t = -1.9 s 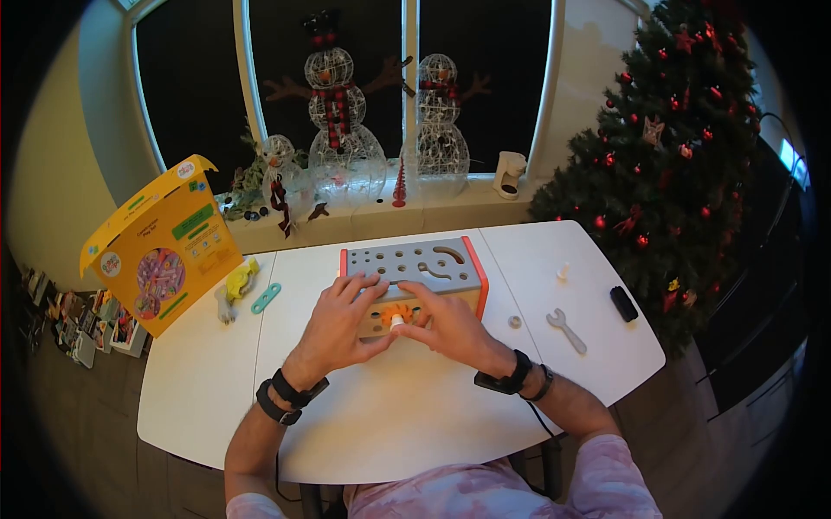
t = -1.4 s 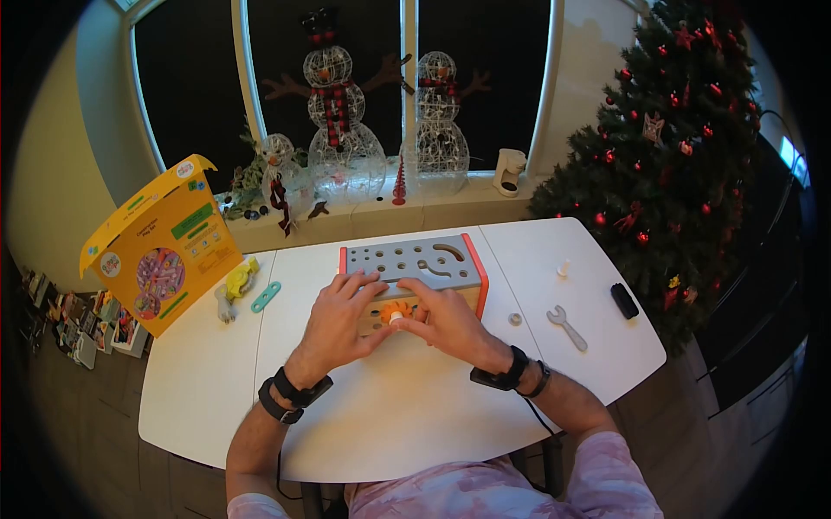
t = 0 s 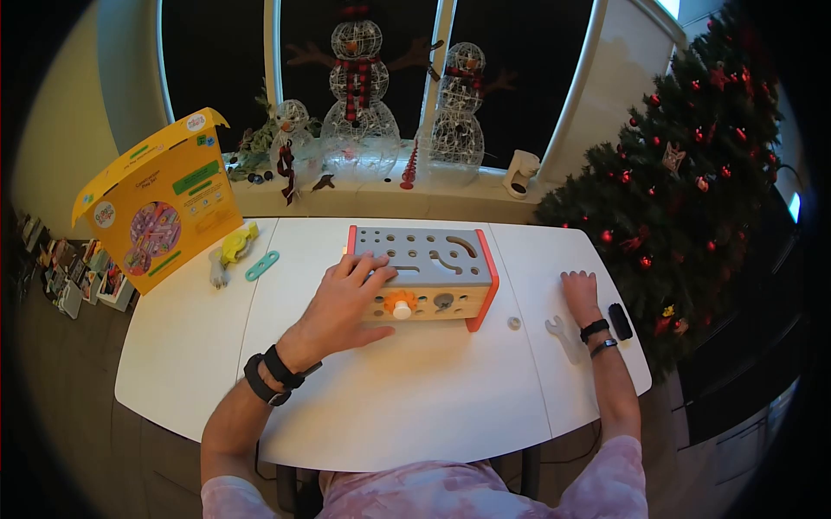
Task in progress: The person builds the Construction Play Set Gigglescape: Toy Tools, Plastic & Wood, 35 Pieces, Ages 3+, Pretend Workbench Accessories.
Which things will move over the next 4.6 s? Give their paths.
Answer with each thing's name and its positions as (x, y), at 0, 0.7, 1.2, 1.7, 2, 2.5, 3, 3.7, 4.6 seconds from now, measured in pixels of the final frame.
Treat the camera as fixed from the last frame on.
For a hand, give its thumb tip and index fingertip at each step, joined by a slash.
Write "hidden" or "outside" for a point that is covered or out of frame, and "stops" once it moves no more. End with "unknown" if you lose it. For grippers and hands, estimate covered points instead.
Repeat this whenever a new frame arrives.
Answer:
white toy bolt: hidden (493, 255) (480, 257) stops
right hand: (569, 284)/(566, 280) (489, 262)/(483, 239) (479, 262)/(472, 242) (471, 263)/(473, 248) (472, 262)/(475, 250) (471, 264)/(482, 252) (473, 270)/(475, 240) (475, 258)/(480, 248) (473, 260)/(478, 249)

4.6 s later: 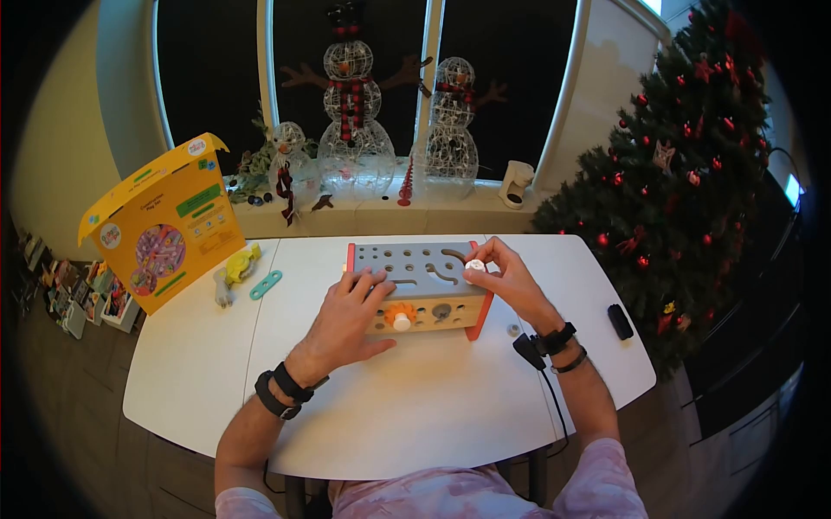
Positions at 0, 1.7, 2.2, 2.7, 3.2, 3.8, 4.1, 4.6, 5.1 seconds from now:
right hand: (467, 270)/(471, 260) (474, 276)/(473, 262) (474, 277)/(471, 263) (471, 277)/(474, 266) (466, 277)/(480, 268) (466, 278)/(476, 258) (463, 285)/(475, 257) stops

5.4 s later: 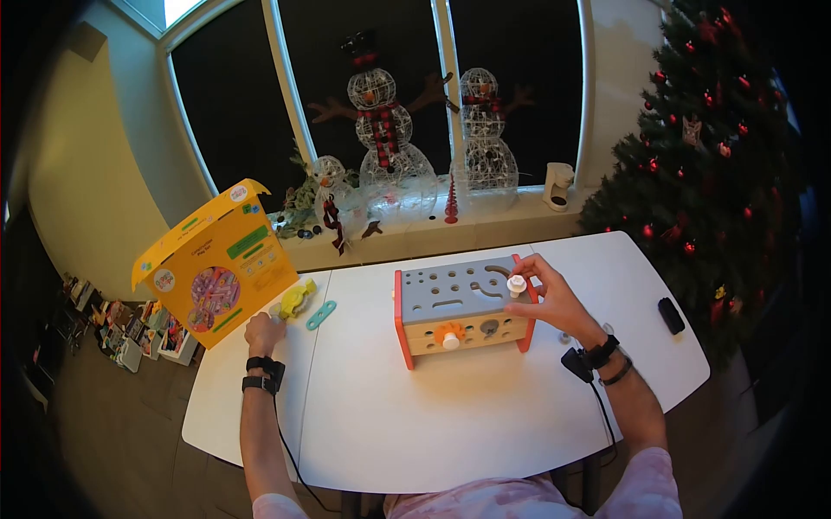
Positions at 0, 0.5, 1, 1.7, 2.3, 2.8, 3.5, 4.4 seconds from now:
white toy bolt: (517, 285) (516, 285) (516, 285) (516, 285) (510, 261) (503, 246) stops
yellow toy circular saw: (293, 302) (334, 237) (401, 252) (407, 261) (417, 263) (430, 263) (432, 264) (440, 284)
left hand: (284, 320)/(268, 321) (346, 266)/(352, 259) (408, 272)/(411, 257) (418, 278)/(415, 262) (414, 281)/(404, 259) (420, 281)/(408, 272) (410, 305)/(393, 280) (321, 345)/(303, 326)
right hand: (506, 306)/(516, 272) (507, 308)/(516, 275) (507, 309)/(514, 274) (507, 313)/(514, 274) (508, 289)/(513, 251) (505, 277)/(507, 238) (510, 281)/(515, 240) (491, 324)/(472, 308)

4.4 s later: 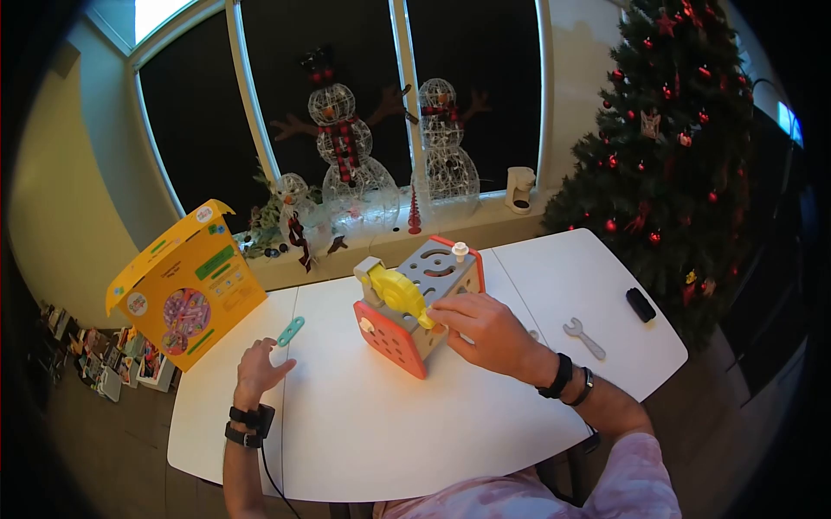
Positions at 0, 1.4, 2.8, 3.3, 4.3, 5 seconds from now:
right hand: (453, 327)/(433, 313) (450, 318)/(433, 289) (449, 313)/(427, 268) (450, 318)/(432, 287) (447, 334)/(422, 294) (445, 323)/(424, 286)

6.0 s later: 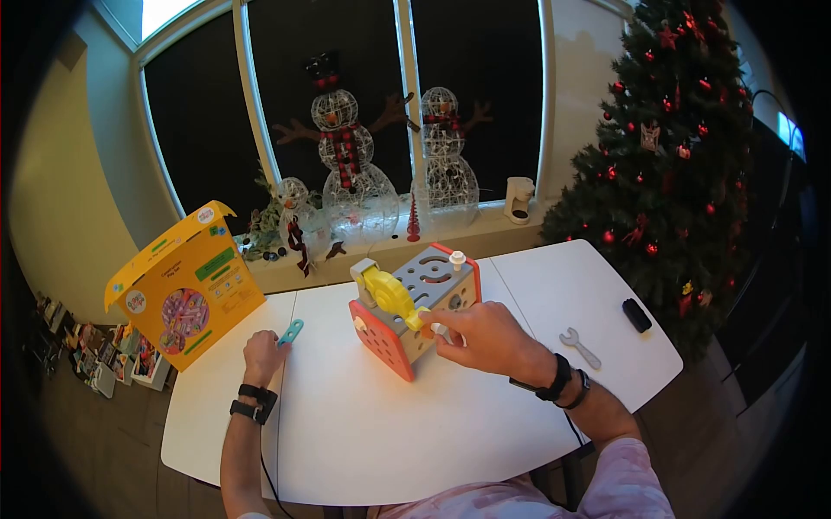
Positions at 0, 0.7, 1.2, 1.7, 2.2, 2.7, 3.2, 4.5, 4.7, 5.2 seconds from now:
yellow toy circular saw: (387, 292) (388, 291) (381, 284) (379, 283) (375, 269) (380, 287) (392, 280) (394, 260) stops
teal three-hole strip: (291, 333) (302, 322) (360, 333) (389, 321) (392, 314) (381, 313) (405, 323) (406, 302) stops
left hand: (287, 345)/(275, 343) (296, 337)/(284, 333) (346, 347)/(339, 333) (376, 333)/(369, 315) (378, 327)/(370, 306) (379, 335)/(369, 305) (399, 348)/(378, 319) (406, 326)/(381, 301) stops
right hand: (441, 338)/(424, 312) (441, 338)/(426, 318) (439, 331)/(422, 303) (430, 334)/(417, 307) (416, 318)/(405, 271) (428, 334)/(418, 316) (439, 310)/(436, 274) (431, 305)/(422, 295) (431, 305)/(423, 294) (439, 295)/(432, 278)

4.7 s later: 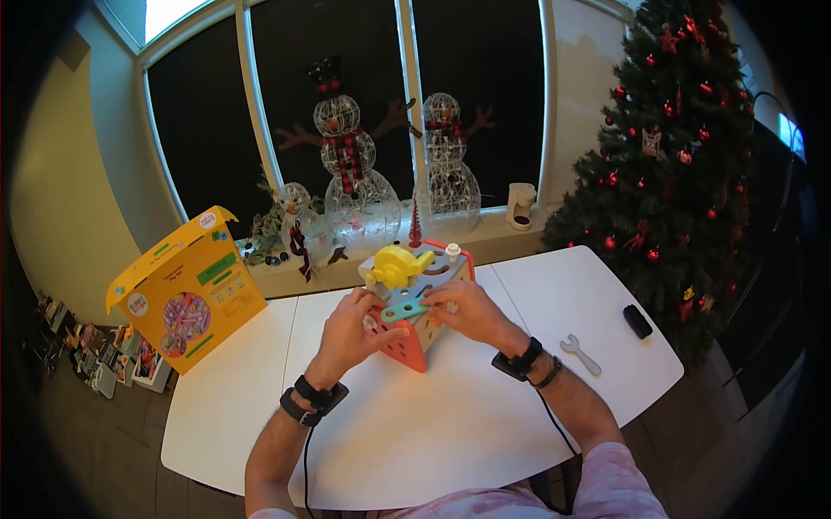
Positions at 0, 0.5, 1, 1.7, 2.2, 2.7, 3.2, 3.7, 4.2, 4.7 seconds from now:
gray toy wrench: (580, 354) (580, 354) (580, 354) (578, 356) (556, 327) (470, 322) stops
left hand: (406, 333)/(382, 309) (404, 331)/(382, 306) (341, 354)/(324, 321) (315, 366)/(302, 344) (321, 366)/(309, 346) stops
right hand: (431, 312)/(424, 302) (440, 302)/(432, 285) (566, 331)/(554, 328) (583, 339)/(572, 336) (575, 335)/(579, 331) (493, 326)/(497, 322) (481, 324)/(484, 320) (476, 321)/(479, 315) (529, 355)/(534, 346) (513, 354)/(520, 350)

